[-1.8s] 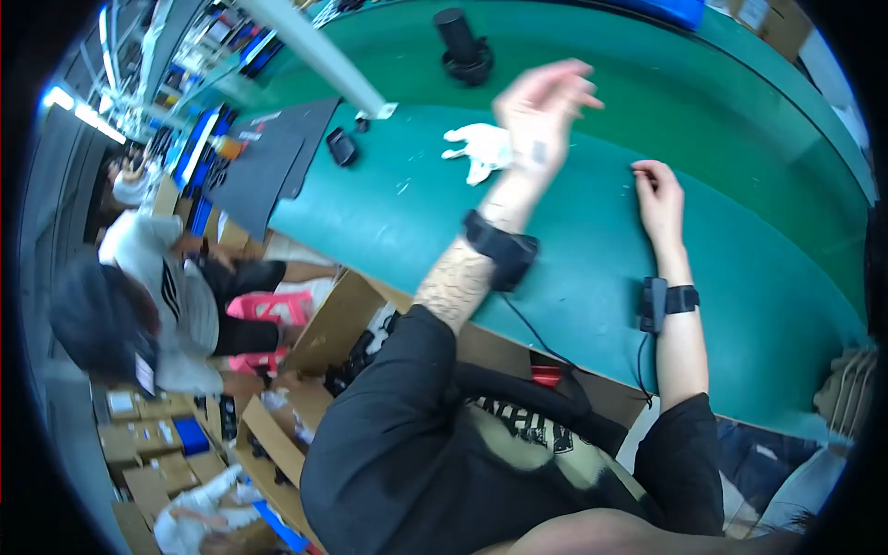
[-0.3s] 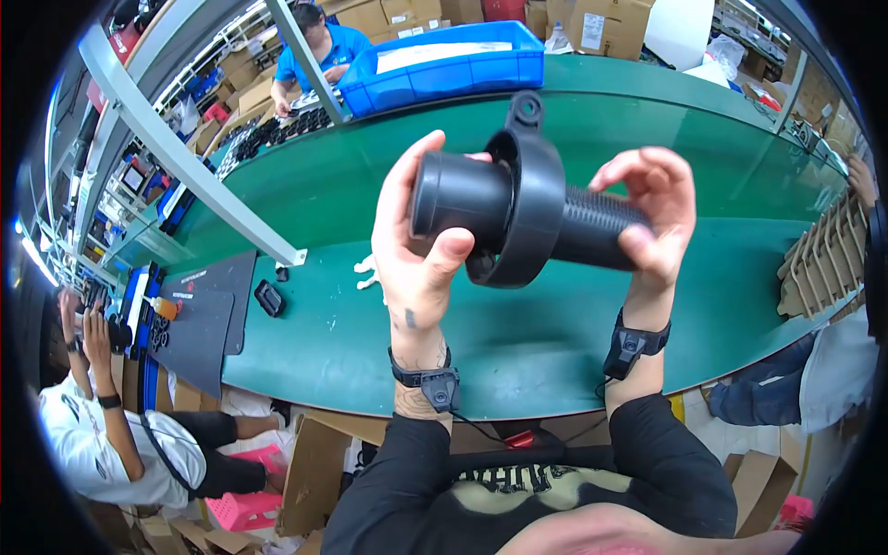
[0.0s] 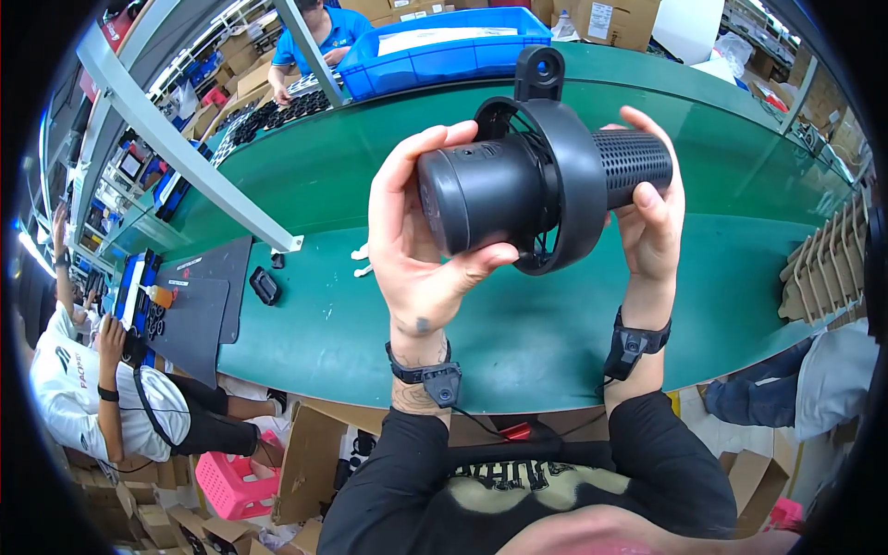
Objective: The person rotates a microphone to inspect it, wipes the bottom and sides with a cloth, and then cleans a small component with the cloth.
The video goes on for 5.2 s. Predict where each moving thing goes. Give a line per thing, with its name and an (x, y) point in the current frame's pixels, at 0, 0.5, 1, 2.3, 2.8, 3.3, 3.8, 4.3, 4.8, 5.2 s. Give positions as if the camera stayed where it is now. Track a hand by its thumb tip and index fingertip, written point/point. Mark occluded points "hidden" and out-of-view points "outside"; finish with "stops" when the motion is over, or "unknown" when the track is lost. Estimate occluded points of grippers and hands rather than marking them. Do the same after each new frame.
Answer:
black microphone with shock mount: (544, 185) (587, 175) (593, 179) (592, 175) (652, 188) (636, 186) (653, 188) (609, 193) (575, 194) (583, 195)
left hand: (531, 260)/(428, 125) (543, 242)/(457, 118) (553, 244)/(509, 140) (447, 167)/(485, 148) (542, 188)/(609, 241) (549, 192)/(649, 245) (539, 189)/(628, 252) (622, 266)/(607, 264) (577, 238)/(563, 284) (574, 255)/(580, 268)
right hand: (635, 185)/(625, 113) (667, 188)/(683, 106) (673, 177)/(671, 109) (650, 199)/(712, 122) (701, 151)/(706, 127) (687, 147)/(682, 114) (703, 162)/(697, 122) (662, 141)/(636, 122) (615, 147)/(580, 138) (598, 143)/(564, 149)

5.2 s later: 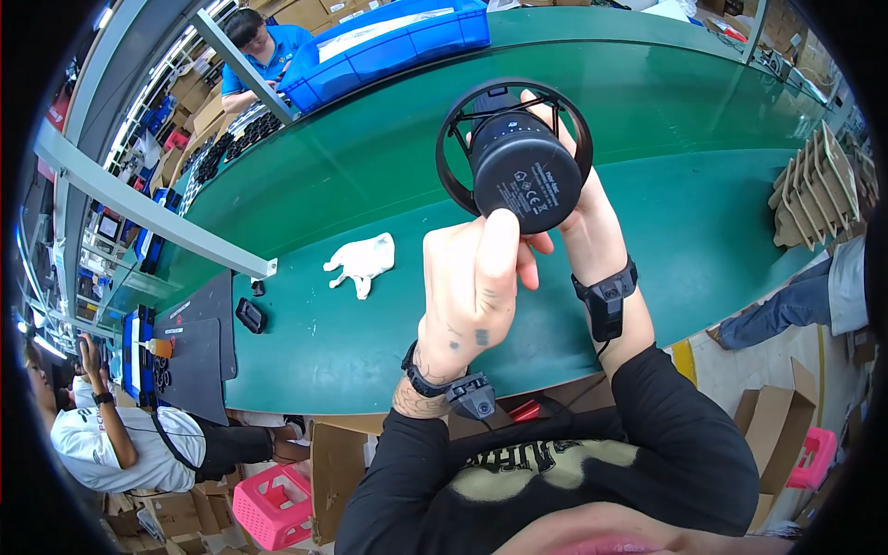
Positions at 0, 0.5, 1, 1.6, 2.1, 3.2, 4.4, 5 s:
black microphone with shock mount: (519, 158) (527, 155) (529, 157) (536, 157) (533, 159) (535, 163) stops
left hand: (518, 224)/(532, 236) (522, 226)/(512, 231) (541, 205)/(510, 157) (513, 205)/(488, 131) (527, 214)/(477, 125) (508, 224)/(487, 126) (508, 219)/(484, 122) (520, 217)/(498, 125)
right hand: (533, 100)/(498, 114) (569, 101)/(517, 111) (559, 92)/(540, 81) (567, 99)/(529, 96) (560, 101)/(518, 107) (571, 105)/(520, 100) (559, 105)/(520, 111) (539, 108)/(514, 116)

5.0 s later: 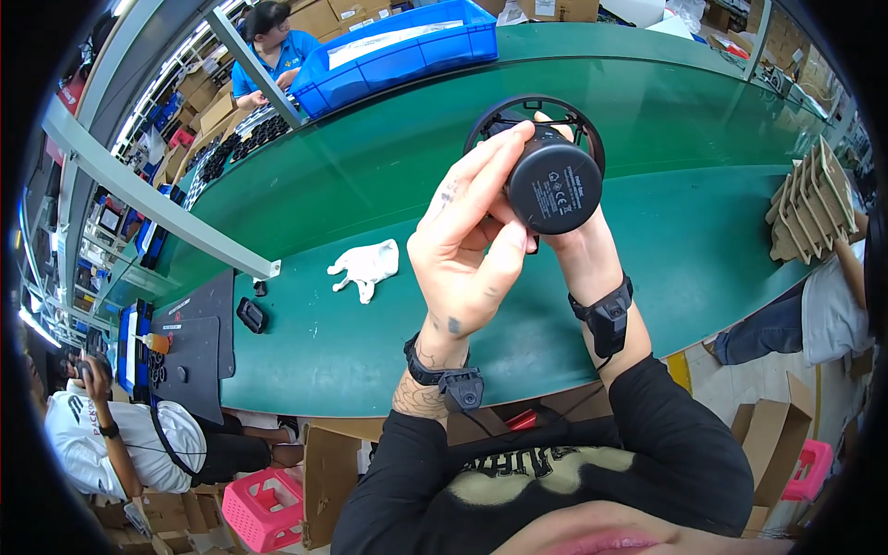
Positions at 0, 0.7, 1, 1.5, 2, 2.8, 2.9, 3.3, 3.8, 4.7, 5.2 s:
black microphone with shock mount: (548, 172) (543, 177) (525, 174) (534, 175) (530, 171) (550, 167) (554, 171) (557, 172) (524, 180) (502, 193) (528, 198)
left hand: (529, 222)/(511, 136) (529, 221)/(516, 148) (527, 214)/(508, 175) (551, 219)/(529, 164) (511, 207)/(491, 175) (497, 214)/(510, 173) (489, 215)/(502, 173) (493, 221)/(506, 174) (567, 245)/(504, 144) (549, 237)/(483, 144) (541, 231)/(524, 152)
right hand: (547, 122)/(523, 129) (555, 117)/(523, 118) (563, 117)/(534, 113) (566, 118)/(533, 112) (572, 112)/(555, 102) (607, 119)/(585, 90) (615, 123)/(594, 89) (630, 136)/(612, 91) (562, 118)/(527, 114) (588, 116)/(564, 90) (547, 249)/(562, 147)

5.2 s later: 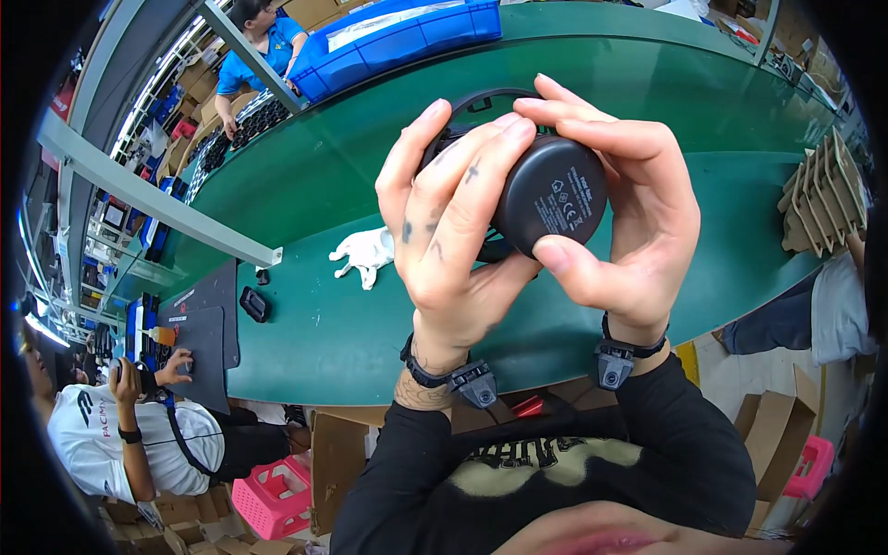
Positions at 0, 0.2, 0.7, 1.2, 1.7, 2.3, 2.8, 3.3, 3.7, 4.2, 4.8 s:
black microphone with shock mount: (530, 183) (532, 184) (545, 183) (561, 206) (551, 201) (532, 225) (522, 215) (541, 206) (539, 215) (204, 351) (267, 245)
white cloth glove: (366, 251) (366, 251) (366, 251) (366, 251) (366, 251) (366, 251) (366, 251) (366, 251) (366, 251) (366, 251) (496, 253)
left hand: (545, 217)/(524, 132) (544, 218)/(527, 129) (548, 220)/(533, 136) (565, 227)/(546, 149) (558, 233)/(541, 148) (565, 257)/(514, 155) (525, 243)/(512, 157) (539, 239)/(538, 159) (571, 242)/(516, 165) (299, 275)/(166, 276) (245, 265)/(200, 279)
right hand: (551, 240)/(567, 126) (541, 236)/(570, 126) (542, 231)/(582, 122) (560, 211)/(605, 153) (614, 156)/(602, 152) (591, 165)/(568, 151) (526, 268)/(556, 139) (569, 188)/(580, 131) (622, 234)/(576, 147) (389, 223)/(387, 194) (482, 231)/(482, 235)

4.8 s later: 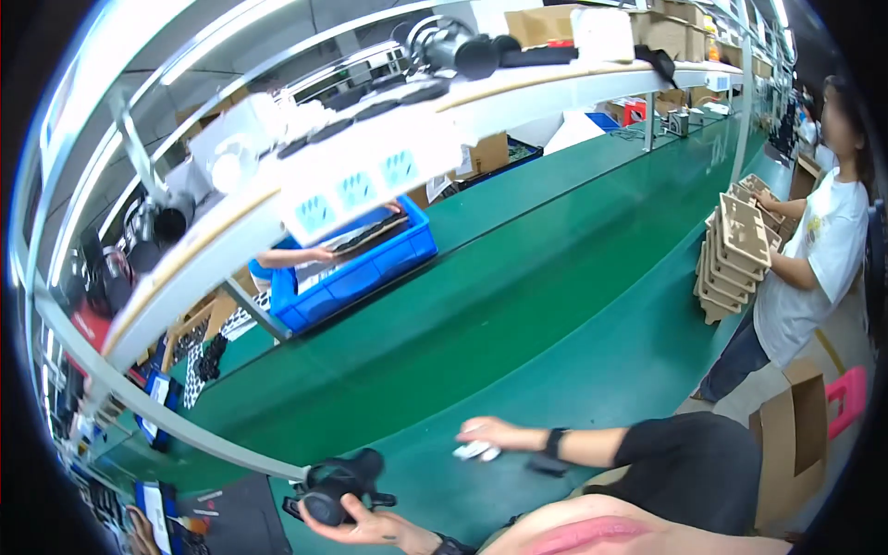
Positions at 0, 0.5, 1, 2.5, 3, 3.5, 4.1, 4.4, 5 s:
black microphone with shock mount: (341, 488) (479, 414) (467, 490) (437, 502) (463, 463) (580, 318) (591, 353) (574, 352) (533, 385)
white cloth glove: (477, 450) (727, 62) outside outside outside (740, 107) (704, 24) (650, 13) (631, 11)
left hand: (335, 503)/(296, 511) (500, 441)/(367, 427) (497, 516)/(364, 518) (440, 519)/(348, 529) (478, 465)/(377, 469) (603, 330)/(551, 286) (625, 353)/(565, 316) (614, 354)/(537, 325) (582, 377)/(462, 368)
right hand: (463, 435)/(463, 436) (708, 73)/(696, 62) outside (614, 4)/(610, 11) outside (670, 109)/(658, 121) (675, 20)/(667, 20) (630, 4)/(622, 2) (616, 14)/(611, 10)

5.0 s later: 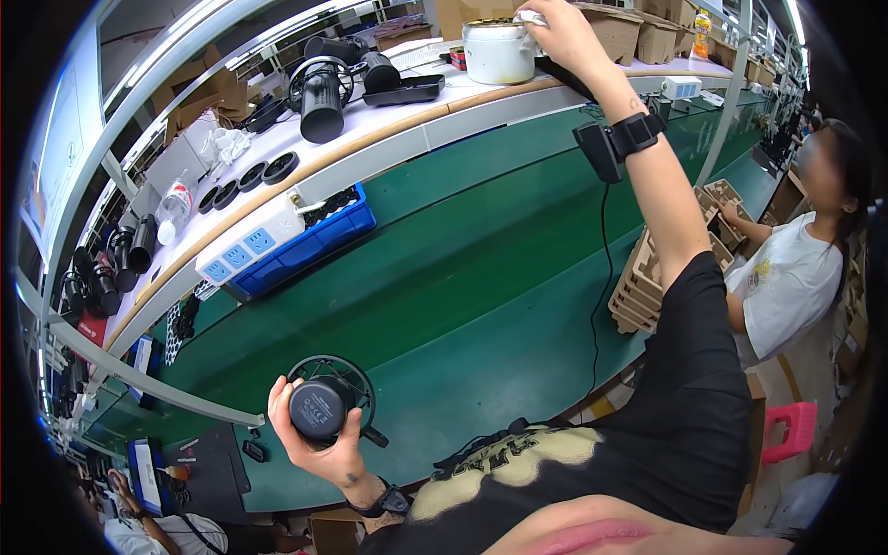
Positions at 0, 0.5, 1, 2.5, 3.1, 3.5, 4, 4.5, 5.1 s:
black microphone with shock mount: (326, 402) (325, 397) (323, 400) (320, 400) (370, 355) (402, 348) (409, 363) (413, 372) (406, 369)
white cloth glove: (531, 21) (551, 42) (558, 44) (557, 41) (529, 241) (503, 339) (489, 372) (460, 364) (411, 395)
left hand: (361, 404)/(288, 384) (361, 399)/(286, 379) (356, 401)/(285, 381) (354, 402)/(286, 384) (399, 361)/(341, 334) (435, 357)/(378, 326) (439, 371)/(381, 339) (434, 383)/(388, 348) (420, 386)/(386, 347)
right hand: (529, 18)/(526, 12) (523, 19)/(523, 14) (523, 24)/(510, 11) (524, 9)/(525, 8) (488, 195)/(473, 196) (467, 311)/(450, 297) (464, 345)/(447, 326) (476, 356)/(455, 344) (441, 394)/(413, 399)

